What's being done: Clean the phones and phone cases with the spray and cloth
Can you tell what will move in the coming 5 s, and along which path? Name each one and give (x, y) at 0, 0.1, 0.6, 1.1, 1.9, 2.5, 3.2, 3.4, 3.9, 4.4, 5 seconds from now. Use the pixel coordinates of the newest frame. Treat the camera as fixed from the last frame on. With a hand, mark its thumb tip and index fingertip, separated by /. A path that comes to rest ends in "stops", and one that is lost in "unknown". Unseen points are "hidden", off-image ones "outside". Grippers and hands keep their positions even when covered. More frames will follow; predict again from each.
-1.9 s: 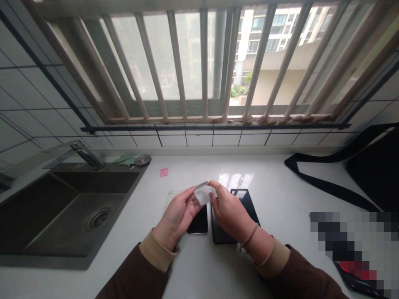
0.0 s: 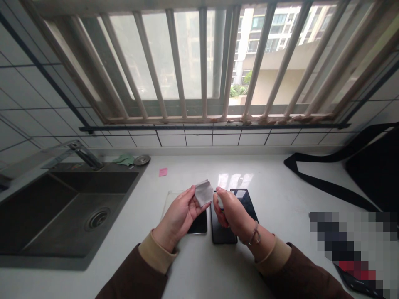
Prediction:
small spray bottle: (220, 202) (220, 202) (218, 204) (219, 202) (216, 178) (209, 173) stops
gray cleaning cloth: (203, 193) (203, 193) (203, 192) (201, 192) (210, 217) (210, 217) (210, 217) (210, 217) (209, 216) (206, 206) (216, 199)
clear phone case: (171, 204) (171, 204) (171, 204) (171, 204) (171, 204) (171, 204) (171, 204) (171, 204) (171, 204) (171, 204) (175, 216)
left hand: (196, 187)/(203, 184) (196, 187)/(203, 184) (196, 187)/(203, 183) (194, 185)/(200, 184) (212, 200)/(212, 213) (212, 200)/(212, 213) (212, 200)/(212, 213) (212, 200)/(212, 213) (212, 198)/(210, 212) (204, 191)/(211, 196) (179, 187)/(178, 187)
right hand: (216, 187)/(217, 210) (216, 186)/(217, 210) (213, 188)/(216, 213) (217, 185)/(215, 209) (212, 177)/(212, 176) (206, 176)/(206, 165) (205, 178)/(207, 164) (204, 179)/(207, 164) (218, 169)/(223, 152) (211, 203)/(203, 204) (221, 194)/(215, 195)

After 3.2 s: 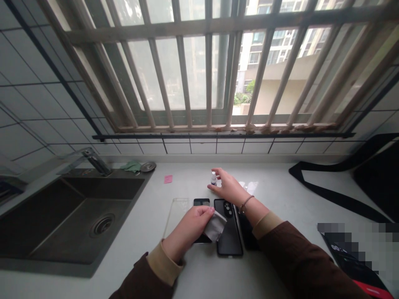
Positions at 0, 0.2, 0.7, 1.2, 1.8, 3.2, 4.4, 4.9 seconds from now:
gray cleaning cloth: (216, 226) (215, 226) (214, 224) (212, 214) (222, 208) (219, 216) (211, 211) (204, 229)
clear phone case: (176, 216) (176, 216) (176, 216) (176, 216) (180, 223) (206, 215) (215, 231) (208, 220)
left hand: (217, 208)/(217, 222) (217, 208)/(217, 221) (217, 206)/(215, 220) (209, 199)/(217, 204) (185, 195)/(183, 194) (205, 204)/(211, 196) (208, 200)/(224, 200) (199, 192)/(211, 192)
right hand: (210, 186)/(211, 172) (209, 186)/(211, 171) (223, 177)/(228, 160) (217, 211)/(208, 212) (227, 202)/(220, 203) (221, 207)/(215, 210) (218, 219)/(208, 215) (212, 232)/(204, 235)

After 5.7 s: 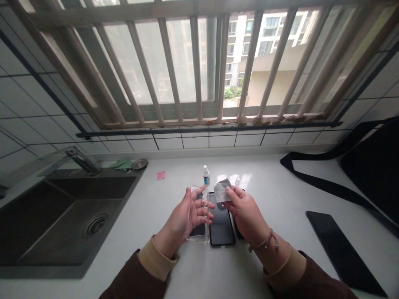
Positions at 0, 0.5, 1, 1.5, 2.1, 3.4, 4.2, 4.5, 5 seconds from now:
gray cleaning cloth: (222, 191) (197, 213) (194, 229) (208, 197) (203, 204) (200, 224) (197, 235) (200, 224) (227, 187)
left hand: (190, 187)/(207, 188) (193, 189)/(206, 189) (185, 185)/(198, 186) (199, 191)/(212, 196) (195, 188)/(203, 188) (198, 191)/(196, 183) (205, 200)/(216, 200) (206, 204)/(214, 194) (201, 194)/(211, 194)
right hand: (226, 186)/(221, 187) (207, 218)/(194, 216) (199, 230)/(194, 232) (218, 203)/(207, 196) (213, 212)/(202, 213) (202, 215)/(199, 222) (204, 232)/(199, 239) (206, 222)/(200, 227) (232, 188)/(225, 183)

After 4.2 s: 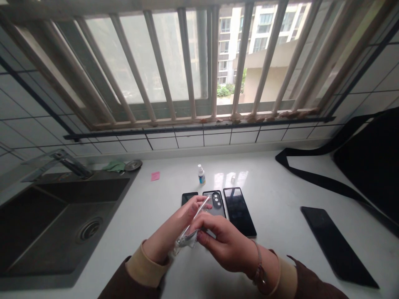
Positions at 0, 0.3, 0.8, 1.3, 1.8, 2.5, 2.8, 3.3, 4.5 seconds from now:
gray cleaning cloth: (188, 238) (193, 226) (220, 187) (188, 224) (224, 184) (212, 194) (216, 192) (212, 197) (199, 214)
clear phone case: (190, 224) (189, 221) (197, 219) (193, 212) (197, 213) (199, 219) (197, 214) (197, 219) (175, 204)
left hand: (198, 201)/(210, 200) (199, 205)/(208, 194) (195, 195)/(205, 194) (190, 190)/(197, 184) (199, 202)/(208, 194) (206, 205)/(213, 207) (198, 198)/(208, 198) (199, 198)/(206, 202) (165, 185)/(176, 186)
right hand: (196, 234)/(191, 242) (199, 224)/(192, 229) (225, 188)/(219, 182) (200, 228)/(187, 228) (229, 181)/(223, 180) (218, 195)/(212, 187) (222, 187)/(216, 184) (215, 195)/(209, 189) (201, 207)/(195, 208)

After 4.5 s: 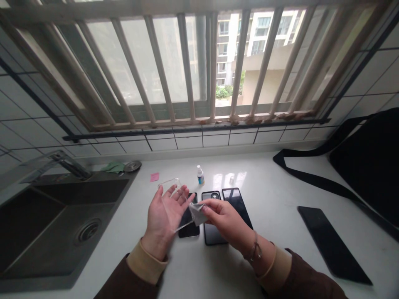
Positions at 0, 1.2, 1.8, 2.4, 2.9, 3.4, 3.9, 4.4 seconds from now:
gray cleaning cloth: (198, 213) (189, 234) (215, 188) (203, 201) (198, 205) (198, 198) (187, 219) (200, 206)
clear phone case: (174, 204) (169, 204) (193, 232) (193, 230) (193, 234) (194, 223) (188, 208) (183, 207)
left hand: (164, 186)/(175, 186) (162, 210)/(165, 184) (203, 206)/(216, 209) (204, 205)/(213, 220) (206, 209)/(212, 224) (203, 203)/(207, 208) (188, 192)/(193, 190) (180, 191)/(182, 187)
right hand: (200, 207)/(194, 208) (192, 228)/(186, 234) (219, 189)/(213, 188) (211, 205)/(198, 197) (209, 208)/(195, 201) (211, 207)/(196, 199) (202, 226)/(187, 223) (205, 206)/(196, 202)

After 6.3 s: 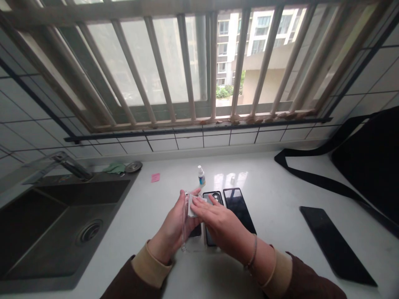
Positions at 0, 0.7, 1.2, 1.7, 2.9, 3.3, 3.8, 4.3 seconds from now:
gray cleaning cloth: (193, 206) (186, 215) (201, 194) (187, 216) (203, 198) (204, 196) (195, 210) (182, 227)
clear phone case: (193, 222) (192, 222) (197, 225) (175, 208) (193, 230) (197, 225) (183, 212) hidden
left hand: (187, 191)/(200, 189) (186, 190)/(199, 189) (200, 198)/(207, 190) (168, 189)/(173, 183) (199, 198)/(213, 203) (195, 194)/(199, 197) (169, 186)/(175, 189) unknown
right hand: (206, 219)/(187, 208) (198, 229)/(180, 217) (209, 211)/(196, 195) (204, 227)/(185, 216) (208, 207)/(200, 196) (212, 204)/(202, 192) (200, 215)/(191, 206) (195, 240)/(175, 234)

